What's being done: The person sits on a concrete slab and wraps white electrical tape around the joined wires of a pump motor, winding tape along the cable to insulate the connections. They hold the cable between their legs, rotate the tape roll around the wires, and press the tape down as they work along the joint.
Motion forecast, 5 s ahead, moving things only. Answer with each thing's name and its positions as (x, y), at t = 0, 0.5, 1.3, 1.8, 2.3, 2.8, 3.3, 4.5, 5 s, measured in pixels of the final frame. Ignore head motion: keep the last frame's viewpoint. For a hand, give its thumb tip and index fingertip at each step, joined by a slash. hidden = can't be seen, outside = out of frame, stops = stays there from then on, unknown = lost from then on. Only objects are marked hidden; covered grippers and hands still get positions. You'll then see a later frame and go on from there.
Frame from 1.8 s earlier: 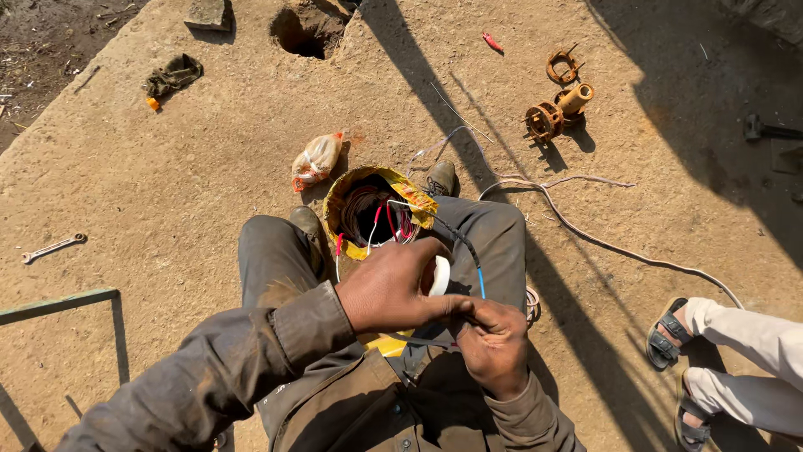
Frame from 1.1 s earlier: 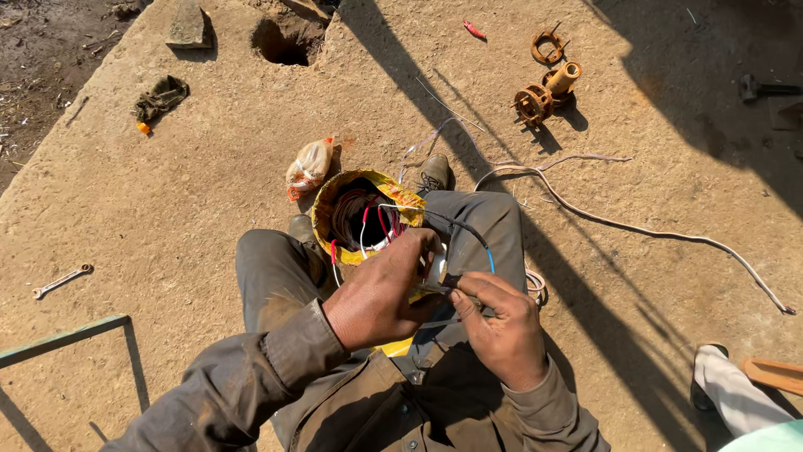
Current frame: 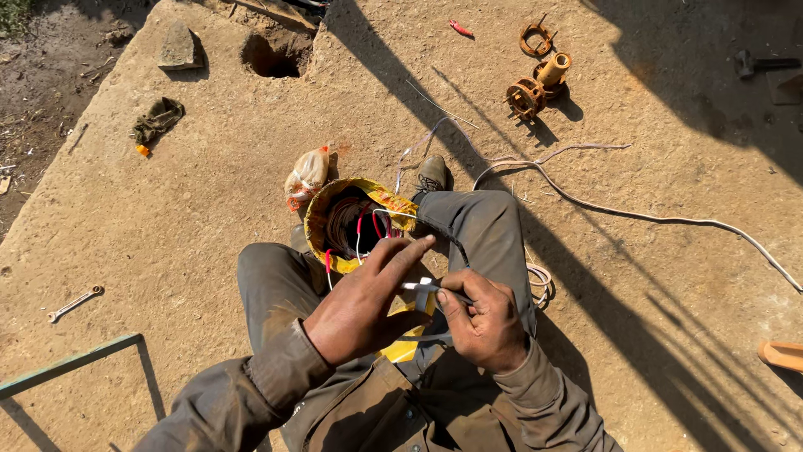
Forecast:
white tape roll: (423, 296) (421, 267) (427, 259) (442, 260) (426, 281) (431, 262) (425, 241) (418, 277) (422, 237)
cable with joined colored wires: (454, 295) (464, 294) (464, 281) (453, 291) (457, 275) (467, 283) (453, 284) (465, 270) (450, 269)
left hand: (422, 316)/(428, 247) (454, 300)/(441, 234) (446, 288)/(437, 245) (426, 292)/(439, 225) (432, 317)/(435, 247) (445, 294)/(444, 232) (427, 290)/(428, 210) (417, 310)/(429, 248) (431, 265)/(429, 218)
right hand: (438, 290)/(440, 291) (452, 292)/(449, 288) (456, 283)/(451, 275) (450, 298)/(446, 291) (452, 273)/(443, 266) (455, 293)/(448, 286) (443, 287)/(439, 277) (454, 268)/(444, 256) (439, 270)/(434, 262)

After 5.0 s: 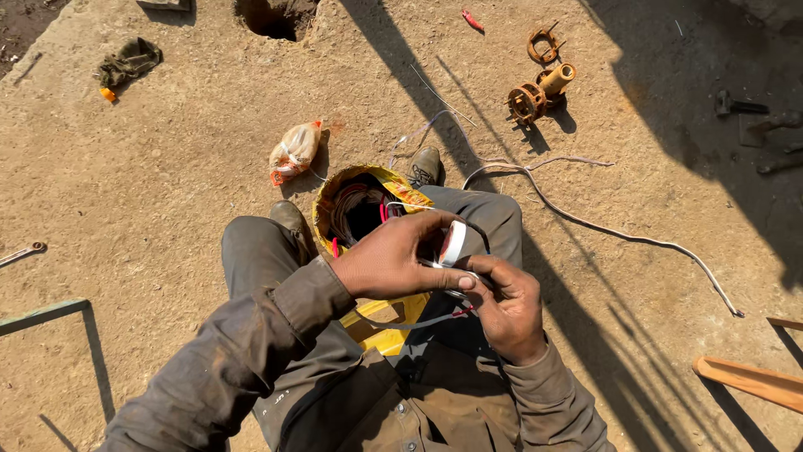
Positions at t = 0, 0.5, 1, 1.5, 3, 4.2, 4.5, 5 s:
white tape roll: (450, 244) (443, 239) (431, 270) (440, 235) (425, 236) (421, 216) (413, 240) (417, 221)
cable with joined colored wires: (473, 279) (465, 276) (480, 262) (465, 269) (451, 257) (455, 251) (468, 241) (445, 246)
left hand: (458, 274)/(458, 225) (449, 273)/(450, 206) (431, 304)/(449, 250) (436, 277)/(450, 215) (433, 263)/(429, 207) (439, 247)/(446, 200) (424, 276)/(434, 217) (426, 251)/(431, 196)
right hand: (462, 279)/(456, 270) (460, 276)/(455, 266) (466, 259)/(461, 246) (453, 266)/(453, 264) (455, 256)/(444, 252) (442, 245)/(440, 234) (452, 233)/(450, 223) (435, 246)/(434, 237)

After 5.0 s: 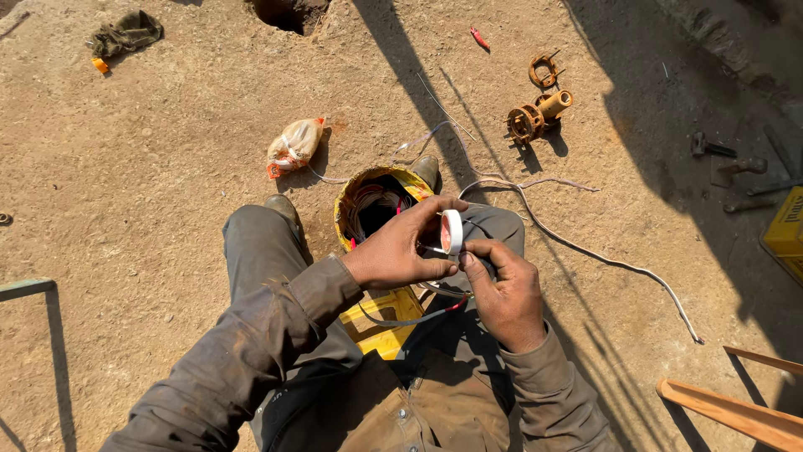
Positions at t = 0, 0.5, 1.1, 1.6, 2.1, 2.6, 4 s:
white tape roll: (450, 232) (442, 246) (418, 223) (429, 219) (417, 233) (424, 217) (412, 207)
cable with joined colored wires: (474, 259) (482, 256) (465, 244) (458, 250) (467, 245) (447, 246) (452, 229)
left hand: (457, 262)/(466, 209) (442, 285)/(453, 247) (433, 252)/(437, 212) (431, 247)/(430, 185) (429, 268)/(438, 216) (430, 238)/(422, 186) (421, 236)/(425, 194)
right hand: (465, 258)/(463, 248) (466, 244)/(463, 242) (455, 243)/(447, 235) (450, 248)/(441, 241) (458, 242)/(448, 239) (444, 246)/(432, 242) (443, 225)/(437, 212)

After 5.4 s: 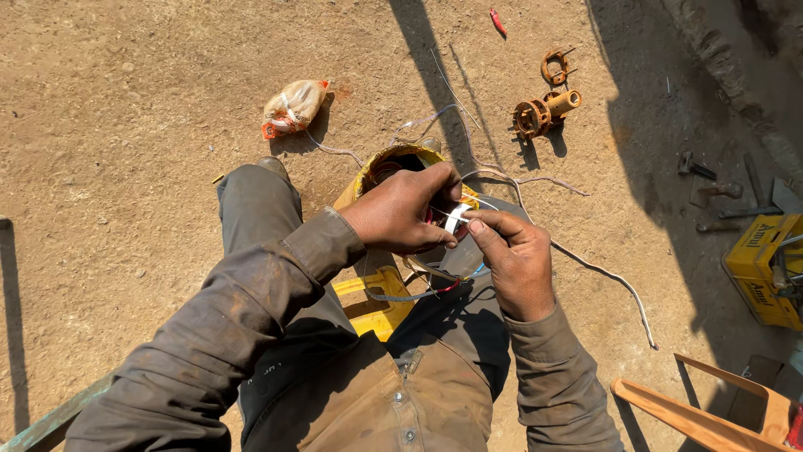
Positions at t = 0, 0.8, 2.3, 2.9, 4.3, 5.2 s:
white tape roll: (457, 221) (451, 232) (485, 196) (484, 197) (459, 255) (493, 214)
cable with joined colored wires: (482, 229) (481, 223) (481, 221) (477, 222) (488, 247) (488, 235)
left hand: (454, 238)/(454, 196) (440, 201)/(451, 173) (456, 216)/(451, 205) (457, 221)/(446, 207) (456, 245)/(444, 224) (465, 235)/(469, 221)
right hand: (474, 227)/(465, 217) (484, 225)/(476, 215) (480, 223)/(480, 209) (476, 224)/(476, 210) (472, 286)/(479, 273) (484, 242)/(485, 230)

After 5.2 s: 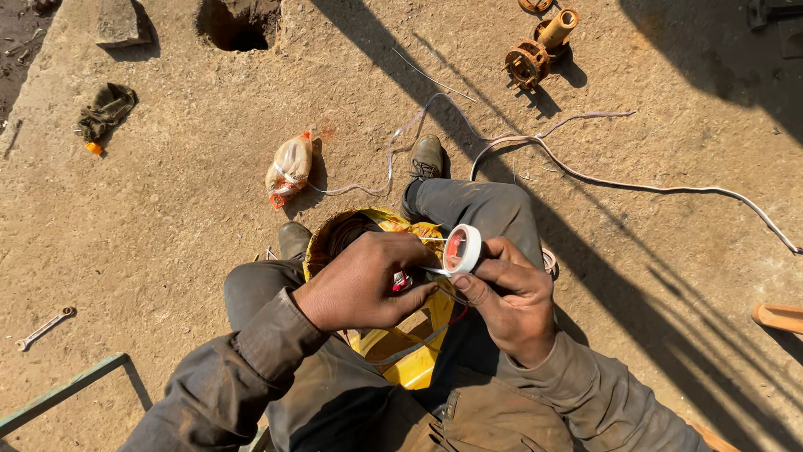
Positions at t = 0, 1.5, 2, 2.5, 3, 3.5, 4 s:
white tape roll: (462, 250) (455, 271) (439, 337) (417, 378) (365, 372) (386, 371) (397, 387)
cable with joined colored wires: (460, 280) (469, 312) (472, 320) (448, 348) (453, 299) (473, 298) (456, 329)
left hand: (428, 296)/(430, 276) (439, 311)/(427, 290) (456, 362)/(453, 316) (424, 383)/(426, 376) (391, 345)/(402, 376) (401, 364)/(403, 385) (418, 382)/(412, 401)
right hand: (464, 285)/(459, 272) (463, 315)/(467, 304) (467, 322)/(466, 308) (429, 338)/(420, 338) (435, 302)/(432, 304) (459, 303)/(470, 273) (442, 314)/(428, 312)

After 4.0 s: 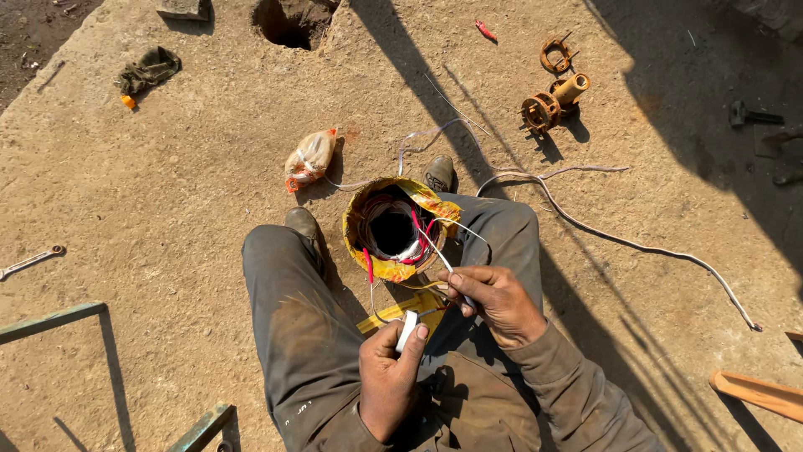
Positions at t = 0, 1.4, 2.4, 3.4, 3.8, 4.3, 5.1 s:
white tape roll: (406, 331) (371, 299) (354, 280) (537, 34) (572, 17) (439, 298) (383, 256)
cable with joined colored wires: (463, 295) (455, 325) (499, 254) (470, 341) (471, 353) (444, 339) (463, 337)
yellow plastic wrapper strip: (400, 222) (400, 222) (400, 222) (530, 118) (650, 4) outside hidden
left hand: (426, 329)/(417, 347) (402, 304)/(393, 306) (413, 273)/(375, 269) (560, 70)/(560, 47) (661, 96)/(592, 36) (439, 323)/(452, 307) (415, 302)/(418, 267)
right hand: (454, 279)/(440, 279) (518, 253)/(466, 280) (583, 217)/(534, 224) (496, 307)/(460, 319) (477, 331)/(469, 315) (446, 332)/(433, 318) (474, 295)/(456, 276)

